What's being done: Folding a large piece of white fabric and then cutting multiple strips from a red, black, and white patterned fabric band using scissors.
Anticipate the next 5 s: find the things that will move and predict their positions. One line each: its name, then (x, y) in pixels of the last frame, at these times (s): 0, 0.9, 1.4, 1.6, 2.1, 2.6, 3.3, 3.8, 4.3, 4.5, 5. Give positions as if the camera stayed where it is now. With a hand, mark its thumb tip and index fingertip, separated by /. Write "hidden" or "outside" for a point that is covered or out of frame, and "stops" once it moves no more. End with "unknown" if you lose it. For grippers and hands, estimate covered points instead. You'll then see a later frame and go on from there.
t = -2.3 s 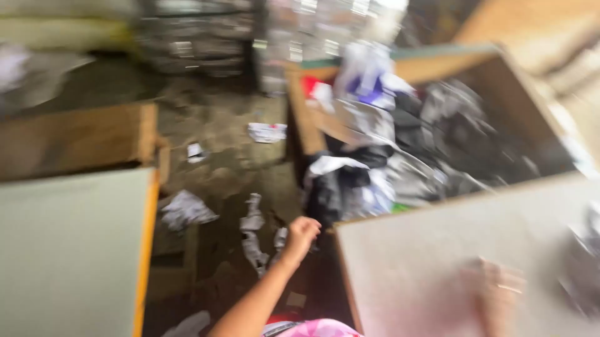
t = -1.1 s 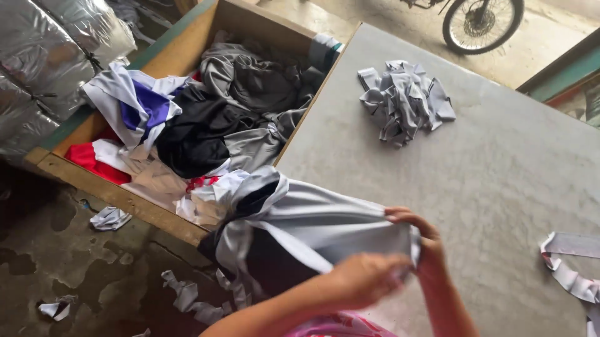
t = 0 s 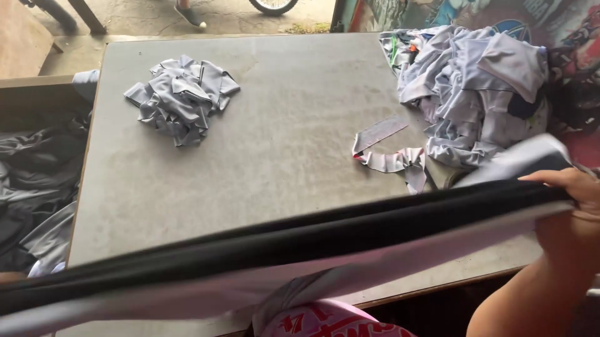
large black and white fabric panel: (300, 255) (260, 180) (258, 187) (257, 190) (215, 177) (208, 186) (241, 236) (271, 262) (252, 260) (253, 255) (254, 249)
left hand: (71, 326)/(97, 297) (120, 201)/(124, 194) unknown
right hand: (528, 181)/(525, 182) (369, 94)/(361, 85) unknown

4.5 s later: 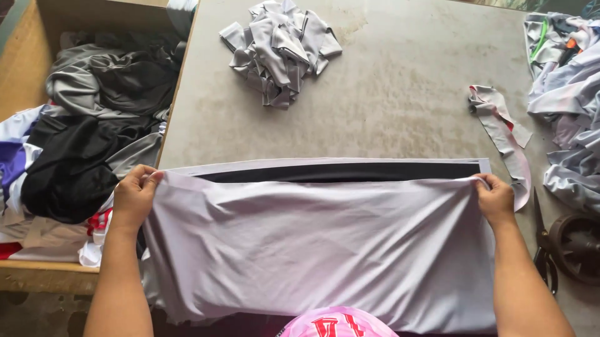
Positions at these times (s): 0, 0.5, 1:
left hand: (160, 175)/(156, 180) (164, 207)/(153, 210) (182, 214)/(175, 212)
right hand: (475, 178)/(473, 176) (452, 172)/(453, 168) (470, 190)/(465, 195)

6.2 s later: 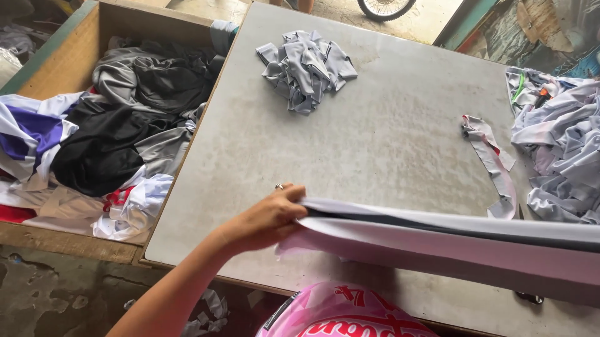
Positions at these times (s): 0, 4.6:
large black and white fabric panel: (450, 245) (335, 224)
left hand: (305, 225)/(289, 224) (145, 158)/(146, 160)

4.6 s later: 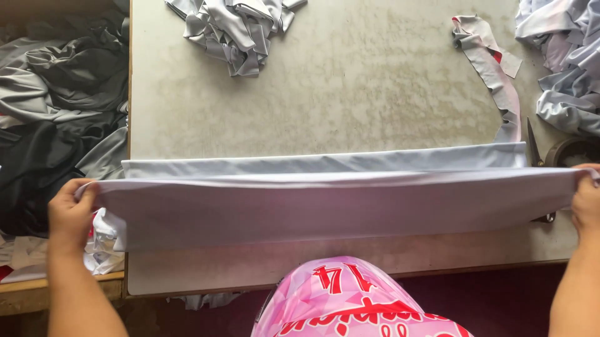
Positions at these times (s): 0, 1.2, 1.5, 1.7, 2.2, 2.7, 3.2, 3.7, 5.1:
large black and white fabric panel: (328, 197) (330, 202) (312, 204) (308, 202) (289, 203) (291, 207) (334, 209) (348, 210) (296, 214)
white and red fabric strip: (493, 73) (493, 73) (493, 73) (493, 73) (493, 73) (481, 68) (473, 78) stops
left hand: (96, 184)/(99, 186) (211, 206)/(176, 192) (199, 219)/(161, 210) (200, 221)/(160, 211) (204, 223)/(164, 212) (226, 226)/(185, 214) (264, 230)/(227, 218) (165, 216)/(125, 204) (161, 185)/(165, 179)
right hand: (583, 168)/(575, 167) (439, 186)/(455, 164) (520, 206)/(530, 205) (509, 214)/(512, 222) (450, 197)/(448, 197) (441, 112)/(460, 85) (440, 187)/(451, 161) (421, 186)/(438, 163) (334, 179)/(332, 177)

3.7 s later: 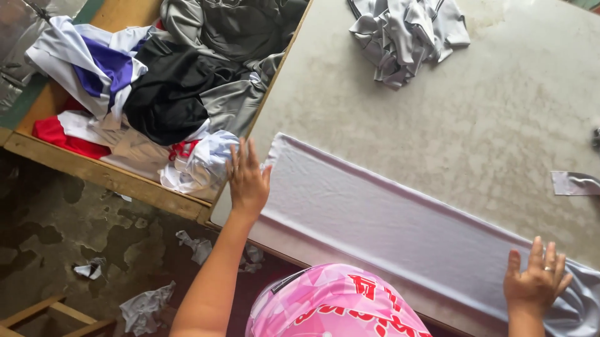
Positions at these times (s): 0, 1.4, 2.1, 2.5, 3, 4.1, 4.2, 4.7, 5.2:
large black and white fabric panel: (422, 239) (390, 213) (406, 220) (409, 220) (404, 217) (412, 223) (419, 222) (424, 226) (424, 226)
left hand: (270, 166)/(250, 140) (282, 138)/(288, 135) (282, 144)/(284, 144) (281, 143)/(284, 144) (281, 139)/(288, 136) (312, 184)/(311, 149) (318, 184)/(316, 149) (319, 195)/(305, 162) (323, 215)/(303, 189)
right hand: (513, 250)/(539, 237) (426, 205)/(427, 202) (422, 205)/(425, 202) (426, 205)/(427, 206) (425, 203)/(425, 204) (540, 254)/(570, 257) (546, 251)/(576, 253) outside outside

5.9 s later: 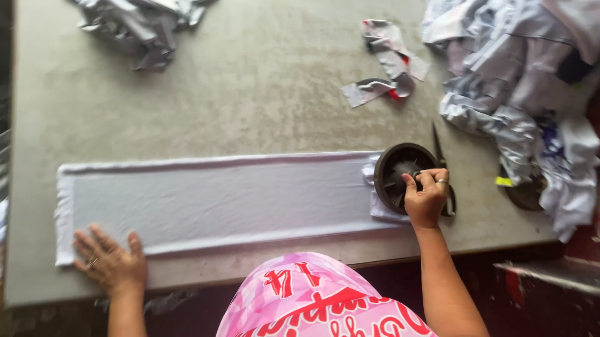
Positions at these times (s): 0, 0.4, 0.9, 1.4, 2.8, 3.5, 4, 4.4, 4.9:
large black and white fabric panel: (234, 201) (234, 201) (234, 201) (216, 205) (207, 204) (213, 210) (214, 209) (213, 206) (217, 207)
black tailor scissors: (442, 167) (439, 166) hidden hidden (55, 304) (80, 300) (75, 299) (80, 278) (72, 264)
left hand: (134, 235)/(90, 227) (119, 238)/(74, 233) (71, 185)/(64, 173) (67, 186)/(60, 183) (50, 261)/(41, 259) (62, 260)/(57, 252) (60, 264)/(58, 250) (60, 264)/(57, 243) (64, 266)/(61, 244)
right hand: (409, 173)/(420, 181) (441, 177)/(441, 173) unknown

